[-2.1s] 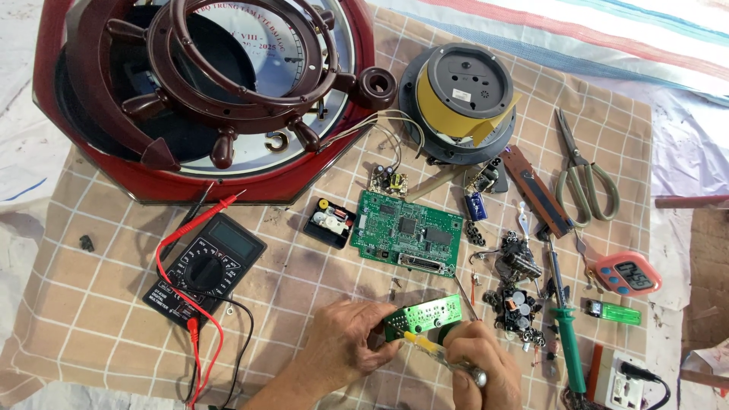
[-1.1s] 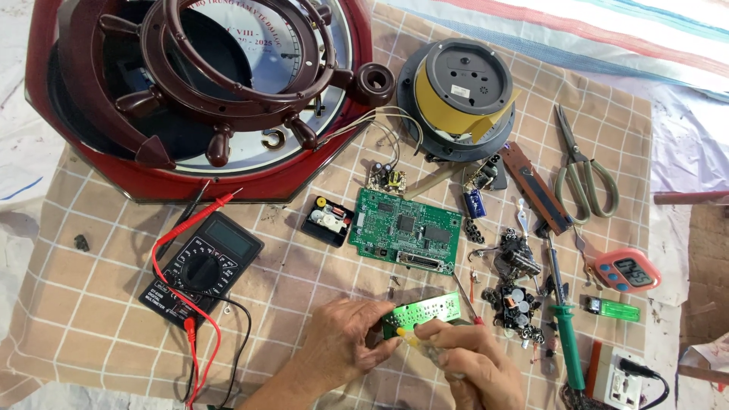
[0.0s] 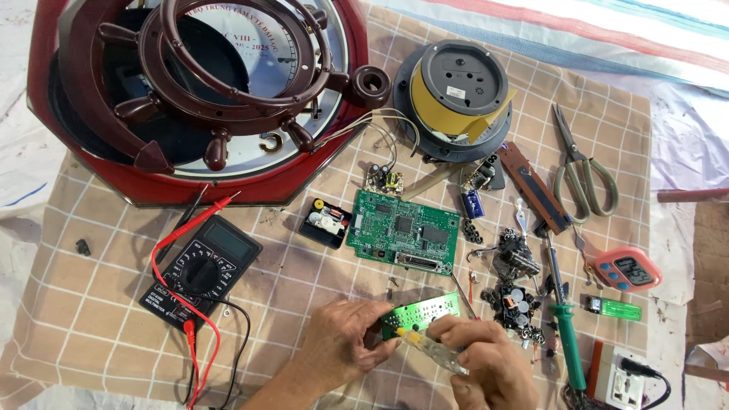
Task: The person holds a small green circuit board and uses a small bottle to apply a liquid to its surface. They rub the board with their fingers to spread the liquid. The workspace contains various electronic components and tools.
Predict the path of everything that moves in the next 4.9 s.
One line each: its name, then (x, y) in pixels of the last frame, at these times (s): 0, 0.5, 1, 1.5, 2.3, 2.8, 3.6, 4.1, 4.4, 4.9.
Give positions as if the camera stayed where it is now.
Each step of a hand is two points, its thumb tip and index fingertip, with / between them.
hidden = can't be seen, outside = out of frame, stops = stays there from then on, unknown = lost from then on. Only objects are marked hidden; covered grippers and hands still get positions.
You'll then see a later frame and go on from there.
small green circuit board: (420, 315) (423, 315) (426, 315) (421, 317) (417, 332) (408, 329) (414, 338) (408, 331) (408, 331) (415, 335)
clear bottle-like tool with yellow tip: (434, 351) (435, 344) (435, 354) (434, 356) outside outside (437, 382) (448, 358) (447, 370) (461, 369)
left hand: (396, 340)/(393, 308) (403, 341)/(395, 306) (406, 341)/(397, 306) (408, 345)/(397, 311) (390, 365)/(394, 335) (389, 362)/(390, 325) (394, 364)/(397, 327) (394, 359)/(390, 317) (393, 361)/(393, 319) (405, 368)/(393, 321)
right hand: (459, 373)/(459, 367) (460, 373)/(443, 372) (445, 371)/(446, 373) (447, 361)/(453, 379) outside/(401, 408) outside/(396, 396) (442, 379)/(446, 366) (450, 358)/(461, 345) (450, 373)/(452, 361) (464, 372)/(466, 357)

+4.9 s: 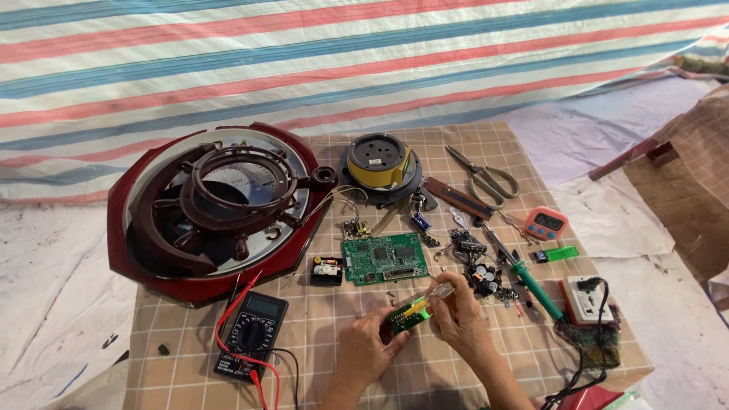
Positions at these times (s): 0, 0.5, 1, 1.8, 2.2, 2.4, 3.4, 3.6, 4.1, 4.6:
small green circuit board: (412, 313) (413, 313) (417, 309) (409, 300) (409, 300) (413, 299) (415, 301) (411, 302) (400, 304) (400, 312)
clear bottle-like tool with yellow tip: (431, 297) (430, 297) (443, 298) (422, 280) (408, 288) (391, 289) (388, 283) (384, 281) stops
left hand: (410, 331)/(393, 309) (409, 331)/(395, 306) (418, 324)/(405, 302) (414, 322)/(387, 287) (410, 295)/(409, 273) (399, 294)/(397, 283) (396, 285)/(392, 281) (391, 283)/(389, 277) stops
right hand: (432, 298)/(430, 289) (439, 299)/(428, 290) (444, 299)/(426, 296) (429, 279)/(414, 284) (432, 282)/(422, 265) (426, 306)/(419, 282) (426, 303)/(427, 299) (419, 314)/(423, 296) (414, 320)/(408, 294) (411, 331)/(410, 307)

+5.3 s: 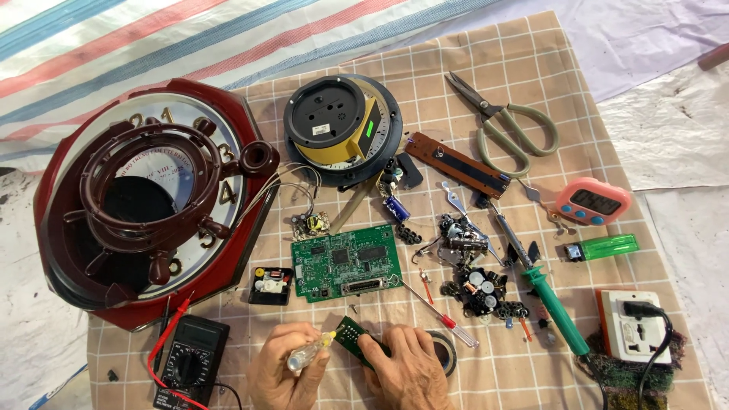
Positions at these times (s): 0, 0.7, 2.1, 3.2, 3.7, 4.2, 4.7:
clear bottle-like tool with yellow tip: (308, 353) (313, 343) (306, 340) (307, 340) (297, 303) (316, 292) (316, 292)
left hand: (324, 349)/(313, 344) (332, 343)/(332, 322) (302, 346)/(322, 309) (315, 345)/(321, 322) (318, 307)/(305, 286) (338, 329)/(341, 325) (343, 325)/(336, 327)

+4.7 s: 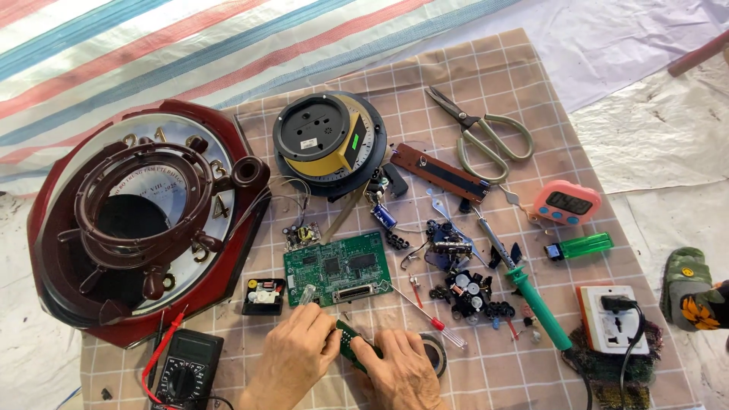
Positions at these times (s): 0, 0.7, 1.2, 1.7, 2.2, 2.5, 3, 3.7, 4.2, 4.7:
clear bottle-like tool with yellow tip: (305, 297) (305, 297) (305, 297) (301, 305) (300, 306) (258, 337) (299, 347) (301, 354) (301, 361) (300, 368)
left hand: (334, 329)/(327, 332) (328, 330)/(334, 318) (333, 315)/(327, 314) (312, 324)/(293, 304) (307, 325)/(293, 313) (264, 344)/(272, 340) (311, 350)/(311, 334) (312, 357)/(312, 343) (321, 363)/(312, 347) (325, 365)/(319, 340)
right hand: (361, 354)/(357, 343) (356, 357)/(356, 342) (351, 359)/(356, 344) (361, 368)/(355, 343) (357, 369)/(351, 339) (358, 369)/(351, 336) (361, 367)/(350, 336) (358, 365)/(349, 334) stops

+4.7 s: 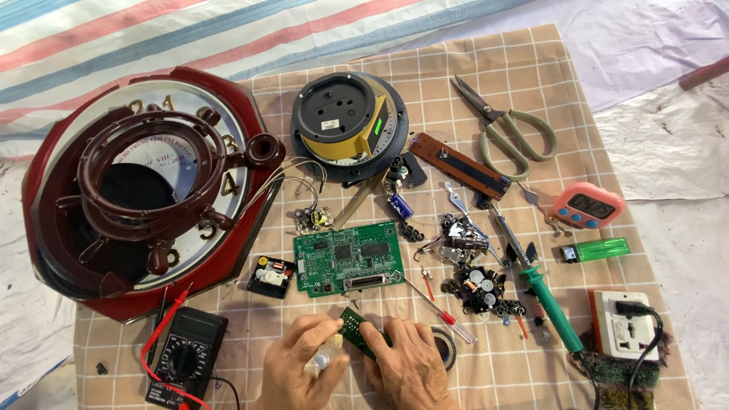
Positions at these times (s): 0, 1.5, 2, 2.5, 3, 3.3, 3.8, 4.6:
clear bottle-like tool with yellow tip: (322, 356) hidden hidden (319, 341) (328, 346) (330, 354) (332, 352) (322, 348)

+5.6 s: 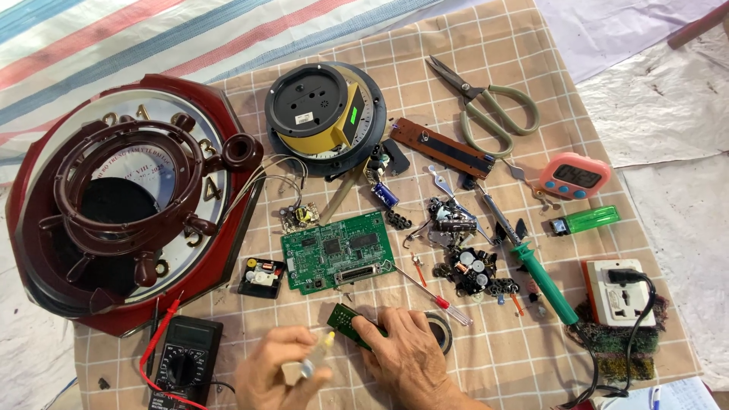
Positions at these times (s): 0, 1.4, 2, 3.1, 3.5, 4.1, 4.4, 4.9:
clear bottle-like tool with yellow tip: (316, 356) (302, 361) (300, 351) (331, 252) stops
left hand: (328, 371)/(311, 354) (318, 380)/(299, 340) (319, 363)/(310, 334) (325, 309)/(327, 291) (335, 326)/(332, 320) (336, 329)/(333, 325) (339, 327)/(331, 326) (336, 326)/(332, 319)

